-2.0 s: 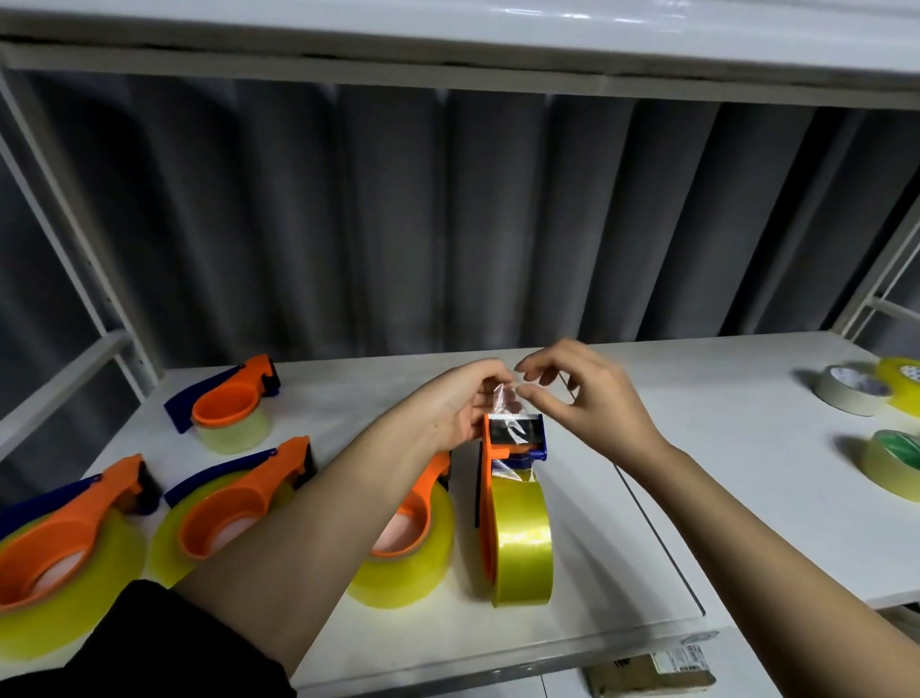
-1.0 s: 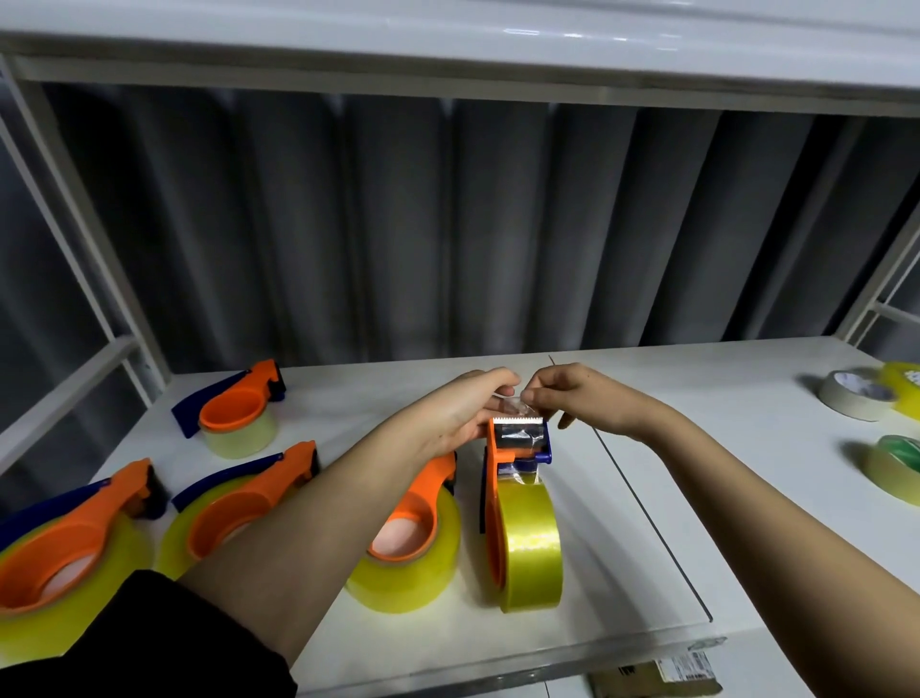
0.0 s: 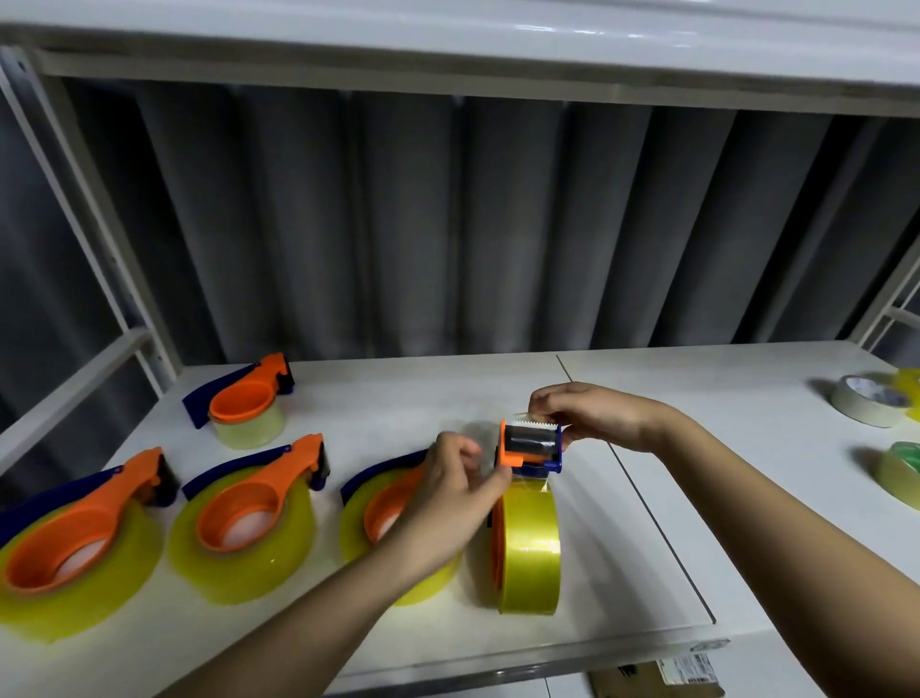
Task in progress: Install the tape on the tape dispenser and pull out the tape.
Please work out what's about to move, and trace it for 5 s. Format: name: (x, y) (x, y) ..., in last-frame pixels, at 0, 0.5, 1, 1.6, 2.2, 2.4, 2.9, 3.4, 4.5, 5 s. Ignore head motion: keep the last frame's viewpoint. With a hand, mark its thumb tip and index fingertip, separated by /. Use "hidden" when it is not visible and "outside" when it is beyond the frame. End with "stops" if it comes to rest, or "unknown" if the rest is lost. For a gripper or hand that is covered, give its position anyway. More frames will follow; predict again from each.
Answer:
orange and blue tape dispenser with yellow tape: (526, 518) (527, 512) (516, 520) (510, 518) (506, 520) (504, 522) (500, 519) (505, 502) (504, 492) (505, 491)
left hand: (506, 461)/(485, 447) (545, 528)/(549, 512) (530, 514)/(540, 524) (522, 476)/(532, 512) (514, 499)/(530, 540) (519, 482)/(526, 525) (511, 497)/(523, 540) (505, 480)/(515, 508) (505, 469)/(516, 498) (503, 469)/(512, 500)
right hand: (534, 409)/(536, 429) (542, 386)/(548, 402) (544, 392)/(552, 400) (549, 388)/(555, 401) (556, 382)/(557, 398) (555, 383)/(556, 400) (562, 386)/(557, 401) (541, 428)/(546, 431) (541, 422)/(542, 424) (536, 423)/(530, 429)

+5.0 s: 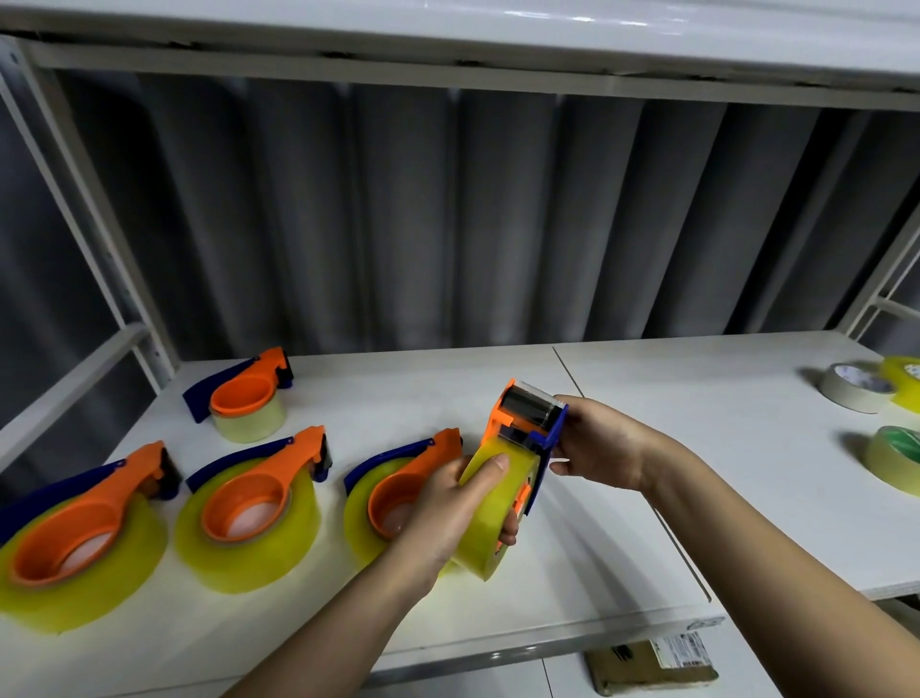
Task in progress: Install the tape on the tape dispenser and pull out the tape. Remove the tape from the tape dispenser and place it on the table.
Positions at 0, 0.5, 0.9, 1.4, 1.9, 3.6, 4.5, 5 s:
orange and blue tape dispenser with yellow tape: (507, 476) (504, 459) (463, 412) (379, 373) (326, 365) (361, 370) (361, 377) (351, 393)
left hand: (506, 454)/(514, 484) (502, 414)/(521, 447) (455, 358)/(477, 388) (368, 319)/(399, 340) (325, 312)/(342, 343) (378, 392)/(382, 377) (382, 407)/(380, 385) (258, 377)/(243, 376)
right hand: (537, 411)/(531, 416) (539, 374)/(516, 373) (533, 325)/(486, 342) (421, 279)/(405, 291) (385, 252)/(355, 288) (399, 387)/(396, 393) (402, 393)/(401, 404) (310, 357)/(318, 365)

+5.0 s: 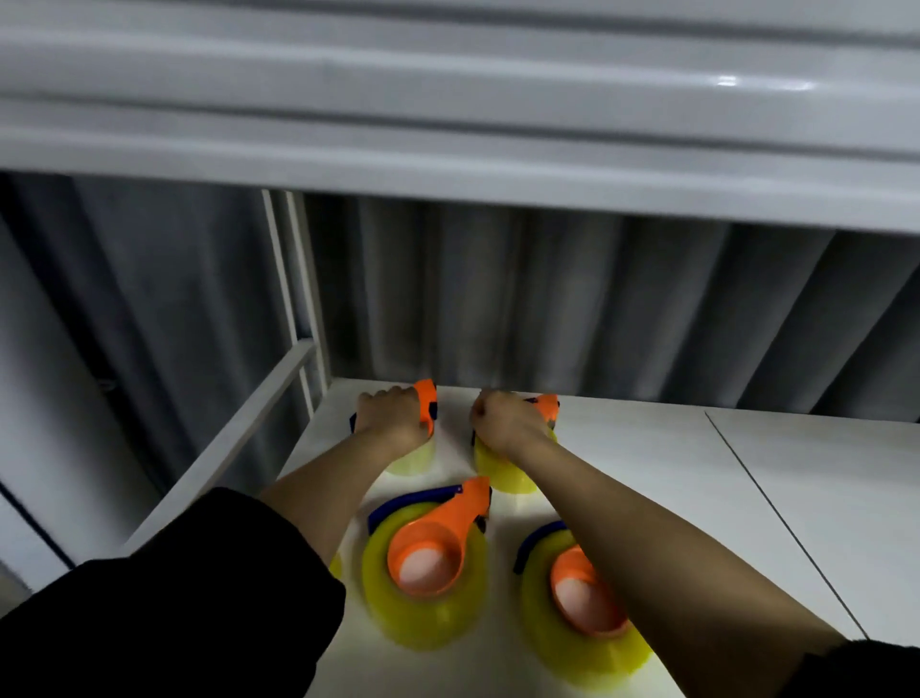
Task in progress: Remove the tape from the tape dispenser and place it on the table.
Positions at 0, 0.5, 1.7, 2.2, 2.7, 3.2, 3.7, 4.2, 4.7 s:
orange and blue tape dispenser: (408, 407) (396, 409) (476, 392) (452, 395) (454, 383) (447, 375) (402, 386) (393, 402) (386, 414)
small pale yellow tape roll: (411, 459) hidden (457, 438) (459, 436) (470, 431) (468, 428) (507, 411) (487, 413) (487, 414)
left hand: (427, 415)/(409, 411) (421, 420)/(421, 398) (431, 398)/(466, 405) (420, 396)/(453, 397) (427, 395)/(455, 405) (432, 408)/(452, 391) (398, 399)/(397, 408) unknown
right hand: (480, 403)/(482, 410) (452, 431)/(458, 425) (433, 464)/(492, 383) (458, 440)/(495, 378) (459, 435)/(479, 380) (467, 398)/(457, 405) (499, 397)/(526, 377) (481, 389)/(496, 388) (480, 390)/(496, 388)

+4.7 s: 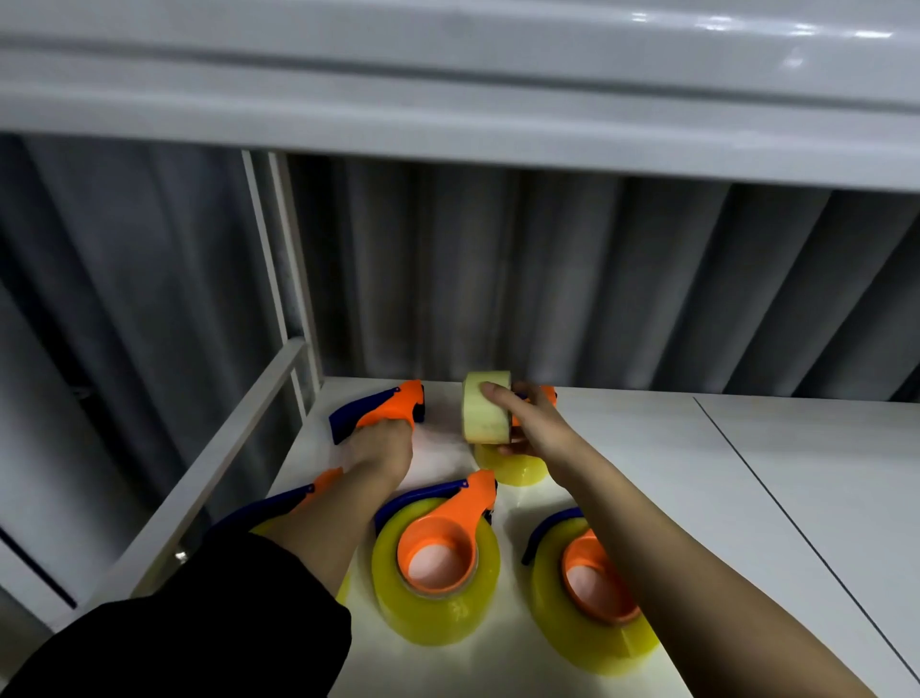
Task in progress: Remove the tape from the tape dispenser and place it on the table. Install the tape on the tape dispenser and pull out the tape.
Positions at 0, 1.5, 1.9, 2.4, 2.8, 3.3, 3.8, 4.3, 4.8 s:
small pale yellow tape roll: (489, 407) (685, 436) (824, 456) outside outside outside outside outside outside
left hand: (403, 430)/(405, 405) (627, 425)/(606, 391) (773, 440)/(738, 399) (901, 448)/(859, 405) outside/(910, 408) outside outside outside outside
right hand: (486, 383)/(499, 381) (674, 437)/(703, 387) (824, 457)/(847, 409) outside outside outside outside outside outside

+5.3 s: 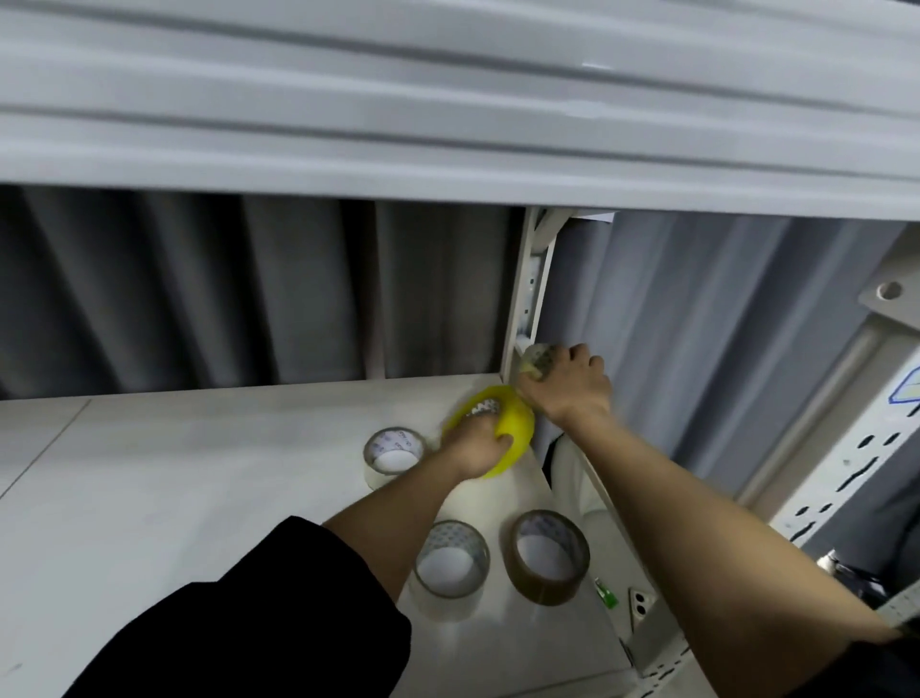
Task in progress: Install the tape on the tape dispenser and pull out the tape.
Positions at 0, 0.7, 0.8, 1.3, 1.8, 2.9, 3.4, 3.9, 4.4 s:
small pale yellow tape roll: (539, 366) (493, 427) (487, 441) (494, 451) (494, 451) (494, 451) (494, 451) (494, 451) hidden
large yellow tape roll: (490, 429) (422, 383) (415, 379) (410, 390) (379, 410) (228, 410) (145, 423) (15, 421) outside
left hand: (510, 430)/(495, 407) (420, 369)/(424, 383) (405, 348)/(411, 362) (388, 370)/(395, 376) (360, 407)/(362, 410) (44, 434)/(36, 414) outside outside outside
right hand: (519, 368)/(558, 346) (471, 424)/(511, 388) (466, 440)/(502, 402) (483, 359)/(496, 359) (376, 375)/(358, 398) (172, 386)/(188, 396) (73, 388)/(108, 399) outside outside

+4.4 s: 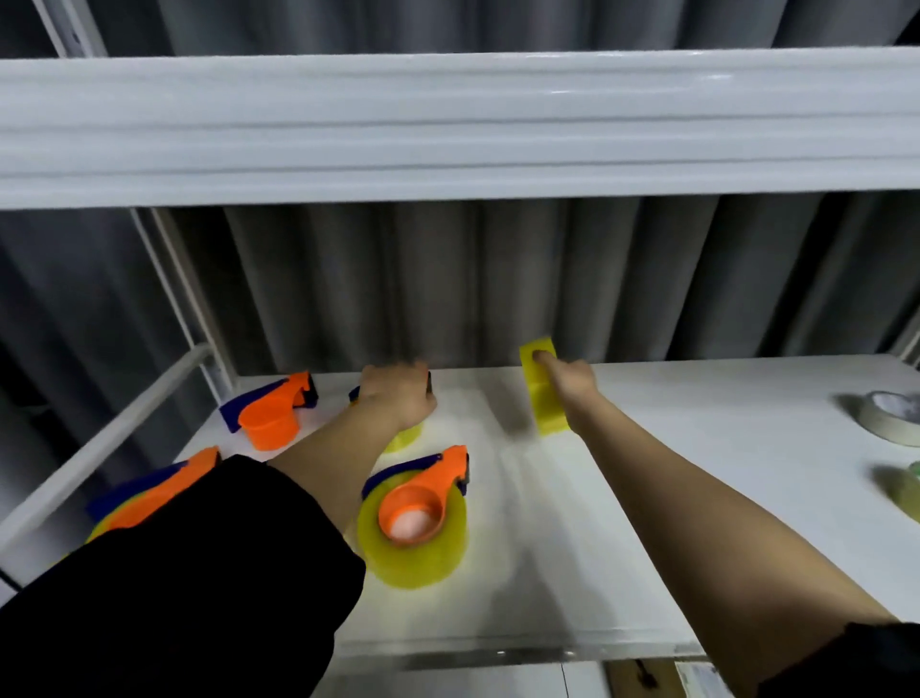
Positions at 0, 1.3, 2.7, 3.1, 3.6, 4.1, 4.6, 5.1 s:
orange and blue tape dispenser: (270, 410) (273, 398) (319, 346) (319, 348) (311, 339) (315, 354) (286, 349) (278, 348)
large yellow tape roll: (543, 386) (431, 374) (346, 365) (328, 371) (311, 382) (287, 399) (256, 400) (250, 401)
left hand: (429, 387)/(419, 362) (284, 418)/(276, 407) (296, 352)/(305, 340) (295, 344)/(310, 332) (291, 327)/(328, 346) (290, 348)/(300, 379) (254, 386)/(271, 400) (249, 381)/(260, 403)
right hand: (534, 352)/(539, 368) (425, 346)/(439, 360) (355, 320)/(359, 337) (330, 325)/(327, 339) (304, 330)/(326, 341) (311, 339)/(317, 348) (266, 358)/(277, 345) (269, 339)/(288, 342)

